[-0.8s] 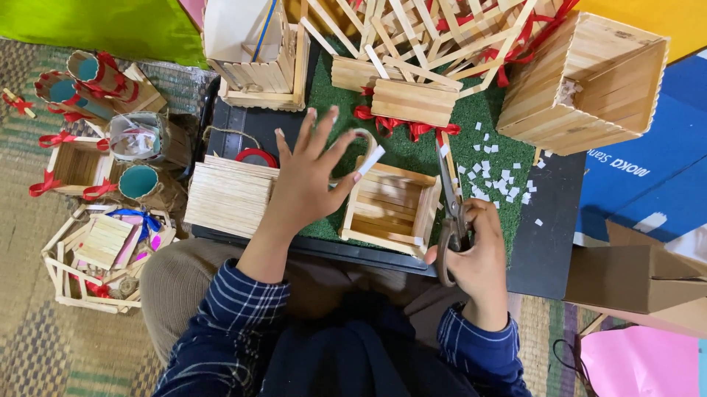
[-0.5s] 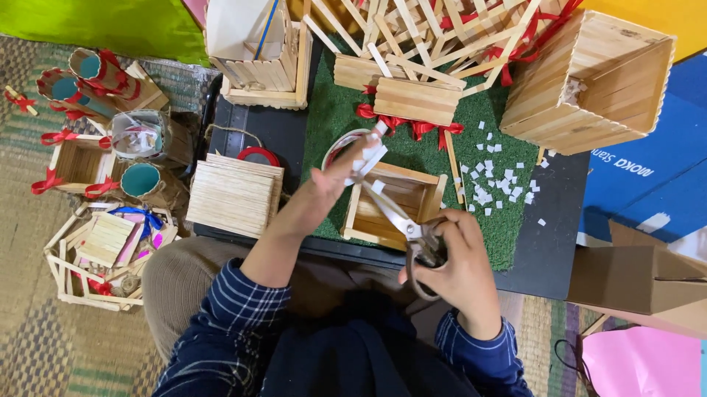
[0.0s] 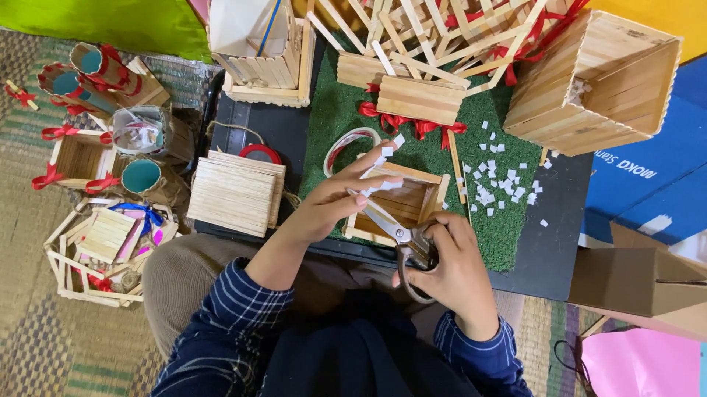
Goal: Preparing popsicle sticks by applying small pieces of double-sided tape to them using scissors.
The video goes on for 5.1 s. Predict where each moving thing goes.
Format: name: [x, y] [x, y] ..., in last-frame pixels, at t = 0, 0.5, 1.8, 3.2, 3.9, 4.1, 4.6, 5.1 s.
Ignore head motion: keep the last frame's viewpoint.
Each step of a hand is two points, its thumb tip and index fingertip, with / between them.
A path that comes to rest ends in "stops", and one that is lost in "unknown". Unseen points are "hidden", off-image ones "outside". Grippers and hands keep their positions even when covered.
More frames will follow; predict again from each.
metal scissors: [402, 238] [404, 239] [401, 243] [401, 260] [401, 256] [403, 265] [414, 300] [433, 249]
small white tape pieces: [382, 168] [377, 161] [380, 160] [375, 154] [375, 152] [374, 160] [392, 190] hidden
left hand: [368, 203]/[399, 180] [367, 202]/[401, 171] [364, 204]/[405, 168] [369, 237]/[394, 237] [367, 232]/[399, 224] [368, 246]/[394, 248] [372, 285]/[398, 291] [332, 184]/[344, 129]
right hand: [385, 276]/[423, 241] [384, 289]/[423, 243] [381, 303]/[419, 248] [392, 326]/[418, 268] [394, 324]/[416, 263] [401, 331]/[420, 270] [419, 362]/[420, 305] [417, 310]/[438, 261]

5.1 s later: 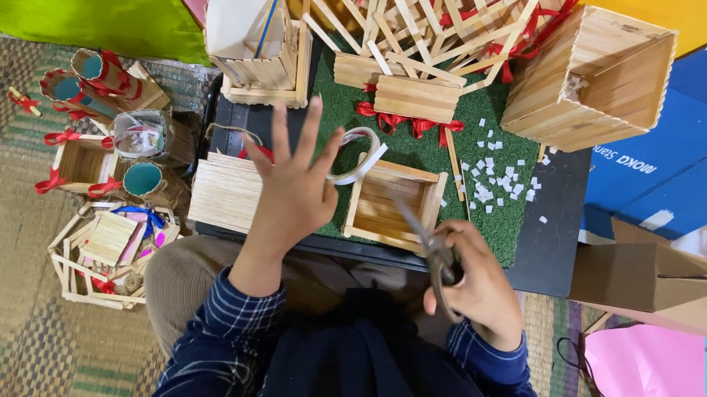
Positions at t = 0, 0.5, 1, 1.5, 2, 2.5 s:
metal scissors: [432, 247] [466, 230] [450, 228] [443, 231] [444, 226] [461, 209]
white double-sided tape roll: [352, 156] [342, 127] [383, 156] [389, 164] [376, 150] [352, 165]
left hand: [330, 183]/[341, 129] [335, 149]/[327, 118] [353, 175]/[374, 134] [353, 181]/[382, 146] [351, 167]/[370, 126] [361, 192]/[339, 109]
right hand: [416, 308]/[437, 259] [435, 296]/[453, 233] [421, 297]/[447, 228] [419, 302]/[441, 242] [419, 284]/[447, 236] [428, 270]/[454, 226]

